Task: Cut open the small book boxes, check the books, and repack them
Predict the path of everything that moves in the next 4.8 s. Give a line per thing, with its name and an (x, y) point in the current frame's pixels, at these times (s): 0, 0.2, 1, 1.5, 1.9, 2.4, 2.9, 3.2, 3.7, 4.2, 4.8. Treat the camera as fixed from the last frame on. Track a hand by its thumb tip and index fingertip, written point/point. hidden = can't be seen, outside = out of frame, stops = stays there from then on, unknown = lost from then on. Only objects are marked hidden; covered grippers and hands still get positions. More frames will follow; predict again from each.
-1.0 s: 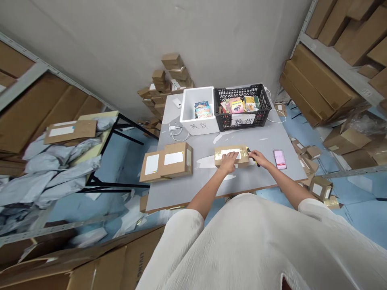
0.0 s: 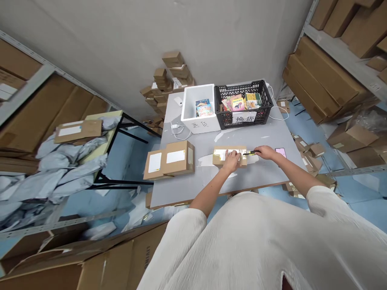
small cardboard box with white label: (230, 156) (230, 156) (230, 156) (231, 156) (231, 156) (231, 156) (231, 156) (232, 156) (233, 156) (240, 160) (240, 154)
black and yellow utility knife: (253, 152) (253, 154) (260, 154) (257, 157) (257, 158) (257, 157) (262, 150) (256, 151) (250, 149) (259, 150) (258, 153)
left hand: (239, 165)/(241, 157) (239, 165)/(240, 156) (240, 157)/(241, 148) (237, 156)/(239, 145) (237, 154)/(239, 146) (238, 155)/(240, 145) (238, 154)/(239, 147) (238, 158)/(233, 148) (227, 164)/(219, 152) (230, 158)/(223, 149) (232, 165)/(223, 154)
right hand: (255, 153)/(254, 153) (255, 156)/(256, 158) (257, 154)/(260, 157) (257, 160)/(255, 156) (258, 160)/(255, 156) (257, 160)/(254, 155) (261, 154)/(260, 149) (255, 154)/(255, 150) (249, 152)/(250, 150) (258, 151)/(259, 152) (256, 153)/(258, 155)

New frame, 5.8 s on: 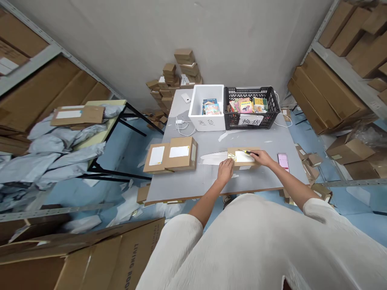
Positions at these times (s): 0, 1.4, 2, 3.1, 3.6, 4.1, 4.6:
black and yellow utility knife: (252, 153) (250, 154) (263, 154) (269, 157) (267, 156) (267, 158) (274, 165)
left hand: (231, 167)/(236, 160) (234, 166)/(236, 159) (235, 166)/(235, 158) (249, 165)/(250, 156) stops
right hand: (250, 154)/(248, 154) (249, 155)/(250, 158) (263, 155)/(264, 157) (271, 159)/(272, 161) (269, 158)/(268, 158) (267, 159)/(270, 163) (271, 164)/(273, 166)

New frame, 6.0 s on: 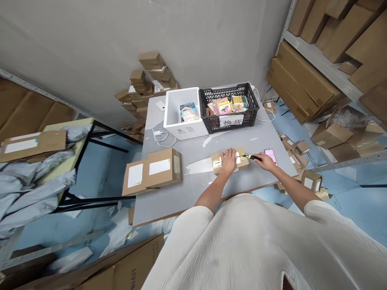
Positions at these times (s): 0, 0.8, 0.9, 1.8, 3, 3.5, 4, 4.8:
small cardboard box with white label: (230, 160) (230, 160) (230, 161) (226, 159) (220, 159) (218, 162) stops
black and yellow utility knife: (255, 158) (255, 155) (255, 155) (237, 152) (241, 161) (242, 158) (240, 155) (249, 161)
left hand: (235, 157)/(235, 150) (235, 158)/(236, 150) (235, 159)/(236, 150) (219, 166)/(217, 160) (223, 169)/(228, 154) (228, 169)/(231, 157) (229, 170)/(230, 160) (229, 167)/(230, 155)
right hand: (254, 160)/(251, 156) (255, 157)/(252, 153) (256, 157)/(254, 152) (238, 155)/(238, 153) (236, 156)/(239, 158) (244, 158)/(246, 160) (243, 156)/(241, 156) (246, 161)/(249, 163)

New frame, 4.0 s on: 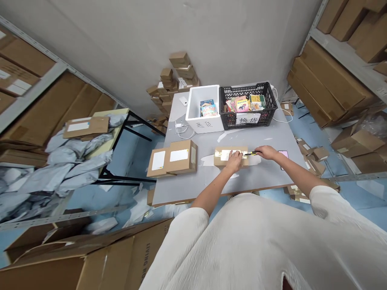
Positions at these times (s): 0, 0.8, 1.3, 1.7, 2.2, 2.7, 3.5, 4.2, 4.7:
black and yellow utility knife: (253, 152) (262, 159) (257, 159) (255, 160) (254, 158) (263, 153) (268, 159) (266, 163) (266, 163)
left hand: (241, 166)/(243, 156) (241, 163)/(243, 151) (237, 156)/(240, 148) (238, 157)/(242, 148) (239, 157)/(242, 148) (238, 157)/(240, 149) (228, 164)/(223, 156) (227, 162)/(219, 153) (226, 165)/(222, 154)
right hand: (256, 153)/(254, 153) (258, 159)/(262, 161) (257, 160)/(255, 158) (256, 162)/(254, 158) (256, 160)/(254, 157) (264, 157)/(264, 152) (265, 161)/(268, 160) (253, 156)/(252, 151) (249, 149)/(249, 142)

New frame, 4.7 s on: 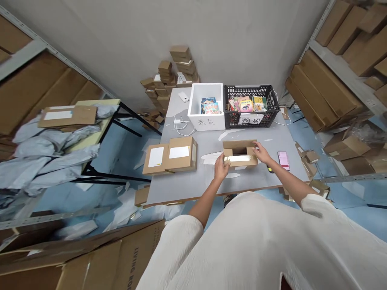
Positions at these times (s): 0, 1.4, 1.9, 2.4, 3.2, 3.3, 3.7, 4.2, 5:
small book in translucent white wrap: hidden (243, 160) (243, 160) (240, 161) (240, 165) (240, 165) (242, 162) (251, 135) (263, 151)
left hand: (228, 163)/(224, 152) (226, 173)/(222, 160) (232, 170)/(228, 151) (232, 172)/(228, 150) (233, 173)/(229, 149) (233, 173)/(229, 149) (232, 173)/(229, 149) (230, 171)/(229, 149) (228, 172)/(228, 151)
right hand: (252, 148)/(252, 142) (257, 152)/(258, 141) (262, 156)/(264, 149) (241, 157)/(236, 155) (237, 167)/(236, 167) (238, 166)/(237, 167) (240, 163)/(239, 163) (263, 129)/(264, 128) (269, 151)/(273, 153)

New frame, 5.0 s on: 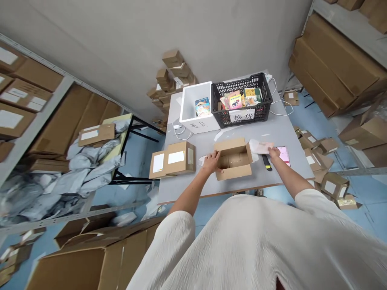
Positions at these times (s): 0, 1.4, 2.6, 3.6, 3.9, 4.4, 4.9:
small cardboard box with white label: (233, 159) (229, 150) (206, 140) stops
small book in translucent white wrap: (260, 147) (259, 151) (259, 151) (257, 145) (256, 144) (253, 164) (249, 165)
left hand: (221, 173)/(221, 151) (220, 166)/(224, 164) (226, 159)/(229, 150) (249, 169)/(251, 162) (247, 167)/(248, 160) (243, 170)/(244, 161) (248, 171)/(250, 162)
right hand: (267, 146)/(272, 148) (243, 161)/(242, 160) (244, 150)/(244, 146) (265, 153)/(263, 151) (266, 149)/(264, 149) (257, 157)/(252, 158) (254, 167)/(250, 165)

